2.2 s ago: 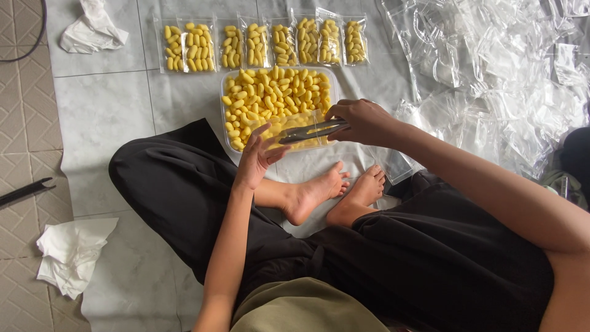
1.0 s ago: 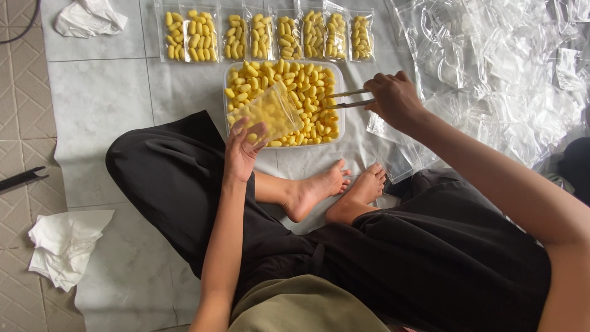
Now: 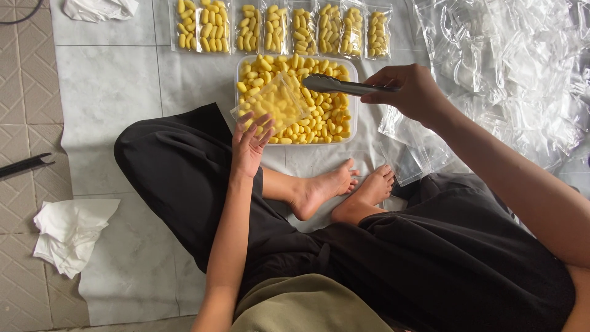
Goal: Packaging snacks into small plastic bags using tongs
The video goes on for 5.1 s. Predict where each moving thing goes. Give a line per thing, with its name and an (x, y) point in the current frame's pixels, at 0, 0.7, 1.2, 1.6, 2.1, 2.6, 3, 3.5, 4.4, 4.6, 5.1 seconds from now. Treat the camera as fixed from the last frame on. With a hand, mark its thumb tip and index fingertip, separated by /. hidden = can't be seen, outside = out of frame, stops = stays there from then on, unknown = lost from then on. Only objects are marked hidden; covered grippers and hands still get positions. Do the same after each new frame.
metal tongs: (352, 88) (350, 107) (344, 113) (349, 122) (338, 133) (331, 131) (328, 129) (321, 131) (371, 106) (367, 113) (345, 113)
small clear zip bag with yellow snacks: (272, 106) (271, 110) (267, 111) (268, 121) (288, 127) (306, 127) (306, 128) (304, 130) (279, 126) (286, 129) (281, 127)
left hand: (254, 125)/(251, 114) (250, 129)/(248, 117) (251, 128)/(245, 110) (252, 131)/(246, 109) (271, 137)/(270, 114) (285, 136)/(289, 126) (282, 134)/(288, 123) (284, 138)/(288, 128) (249, 123)/(256, 121) (260, 125)/(264, 124) (254, 125)/(259, 121)
right hand: (361, 100)/(366, 87) (362, 108)/(361, 117) (357, 112)/(355, 125) (364, 119)/(364, 130) (350, 142)/(353, 130) (340, 143)/(345, 123) (340, 142)/(344, 117) (353, 135)/(343, 116) (386, 119)/(386, 100) (384, 124)/(380, 107) (356, 106)/(359, 110)

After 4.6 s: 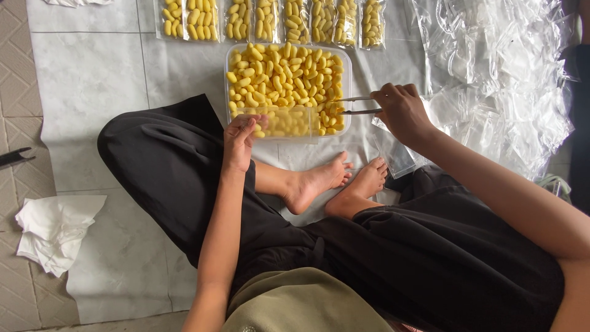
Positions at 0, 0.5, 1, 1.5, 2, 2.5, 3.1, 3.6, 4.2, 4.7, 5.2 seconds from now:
metal tongs: (361, 105) (339, 104) (351, 95) (338, 122) (327, 121) (327, 122) (331, 126) (321, 123) (341, 99) (341, 112) (354, 98)
small clear zip bag with yellow snacks: (279, 122) (274, 119) (274, 107) (294, 122) (303, 119) (304, 121) (296, 122) (297, 118) (260, 102) (251, 98) (253, 99)
left hand: (252, 118)/(256, 116) (246, 118)/(251, 113) (241, 114)/(247, 108) (264, 121)/(269, 109) (272, 122)/(279, 114) (275, 125)/(283, 119) (267, 120)/(275, 111) (272, 123)/(277, 115) (241, 116)/(239, 109) (232, 113)/(232, 105) (235, 112)/(235, 104)
right hand: (379, 116)/(375, 99) (351, 98)/(354, 101) (365, 110)/(366, 93) (352, 134)/(354, 118) (342, 133)/(344, 112) (341, 132)/(343, 114) (345, 137)/(345, 117) (332, 133)/(334, 115) (354, 117)/(358, 96) (351, 124)/(352, 108) (366, 108)/(368, 95)

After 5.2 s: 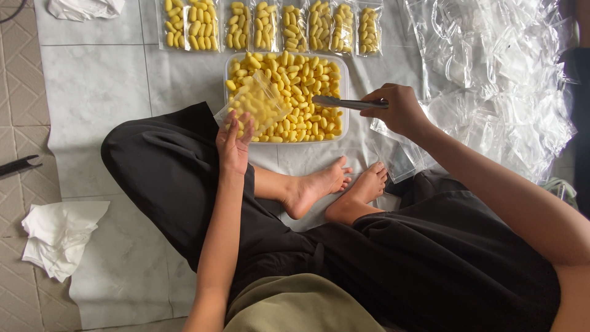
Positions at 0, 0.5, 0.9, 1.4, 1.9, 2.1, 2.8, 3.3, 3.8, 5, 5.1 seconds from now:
metal tongs: (350, 103) (341, 105) (339, 104) (335, 107) (338, 130) (337, 121) (340, 110) (344, 125) (339, 134) (349, 131) (343, 132)
small clear zip bag with yellow snacks: (252, 106) (264, 114) (260, 110) (268, 116) (253, 106) (254, 106) (261, 114) (264, 122) (261, 130) (275, 135) (270, 135)
left hand: (234, 119)/(234, 111) (248, 123)/(247, 114) (240, 121)/(240, 112) (251, 122)/(250, 112) (233, 119)/(234, 110) (234, 120)/(235, 111) (241, 121)/(240, 108) (243, 127)/(246, 114) (245, 131)/(247, 121) (257, 132)/(260, 122) (258, 133)/(260, 122)
right hand: (362, 113)/(364, 101) (354, 115)/(355, 99) (356, 117)/(357, 103) (349, 120)/(350, 104) (343, 127)/(348, 126) (343, 116)/(349, 118) (355, 120)/(357, 104) (361, 134)/(361, 126) (354, 142)/(356, 135) (368, 142)/(367, 130) (361, 143)/(360, 127)

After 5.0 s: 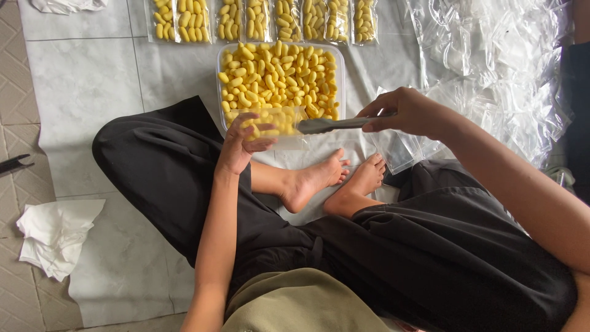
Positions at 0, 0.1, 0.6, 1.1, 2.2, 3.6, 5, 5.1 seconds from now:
metal tongs: (348, 123) (342, 124) (348, 119) (342, 130) (354, 83) (339, 104) (334, 127) (334, 114)
small clear zip bag with yellow snacks: (272, 128) (267, 129) (265, 117) (278, 127) (242, 96) (261, 108) (288, 127) (283, 120)
left hand: (254, 126)/(256, 115) (255, 127)/(256, 116) (246, 124)/(246, 111) (257, 130)/(258, 116) (218, 110)/(230, 103) (242, 118)/(246, 107) (282, 133)/(276, 119) (274, 129)/(267, 117)
right hand: (367, 133)/(366, 121) (360, 135)/(358, 118) (365, 124)/(361, 120) (357, 133)/(356, 130) (366, 99)/(372, 74) (356, 111)/(352, 108) (344, 135)/(344, 123) (349, 124)/(350, 108)

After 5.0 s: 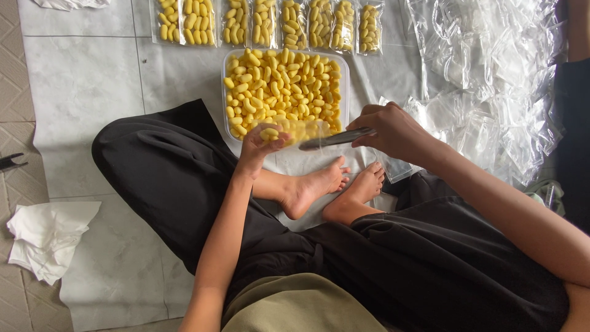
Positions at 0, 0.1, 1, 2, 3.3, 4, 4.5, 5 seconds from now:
metal tongs: (339, 137) (340, 125) (345, 119) (357, 88) (313, 129) (338, 113) (346, 112) (343, 106)
small clear zip bag with yellow snacks: (291, 135) (287, 127) (273, 118) (274, 115) (287, 128) (263, 120) (261, 117) (260, 117)
left hand: (286, 140)/(280, 126) (277, 136)/(271, 123) (262, 129)/(254, 117) (262, 130)/(254, 118) (264, 132)/(271, 125) (240, 123)/(245, 120) stops
right hand: (350, 146)/(349, 134) (355, 136)/(356, 119) (353, 128)/(357, 117) (374, 102)/(374, 81) (335, 129)/(337, 122) (348, 128)/(351, 110) (354, 124)/(358, 110) (350, 115)/(355, 103)

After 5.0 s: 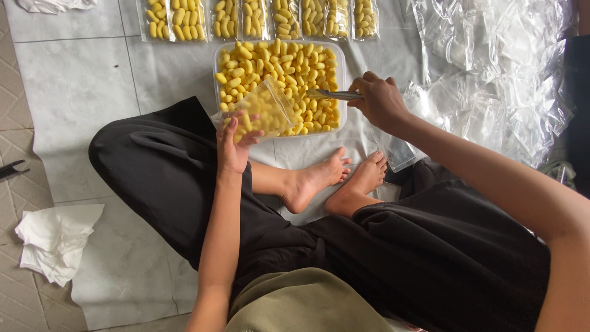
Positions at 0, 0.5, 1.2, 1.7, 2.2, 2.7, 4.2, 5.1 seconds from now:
metal tongs: (340, 95) (332, 93) (336, 90) (332, 100) (325, 117) (326, 131) (324, 125) (345, 104)
small clear zip bag with yellow snacks: (255, 111) (255, 111) (247, 110) (253, 111) (273, 120) (283, 132) (278, 125) (264, 115)
left hand: (234, 117)/(239, 114) (235, 117)/(240, 113) (225, 118)/(232, 112) (231, 119)/(237, 114) (254, 124)/(257, 119) (265, 130)/(265, 117) (269, 127)/(265, 118) (259, 118)/(252, 112)
right hand: (348, 105)/(352, 91) (345, 105)/(347, 91) (351, 104)/(356, 84) (348, 113)/(351, 92) (346, 124)/(344, 106) (343, 135)/(340, 120) (338, 134)/(340, 120) (358, 114)/(362, 100)

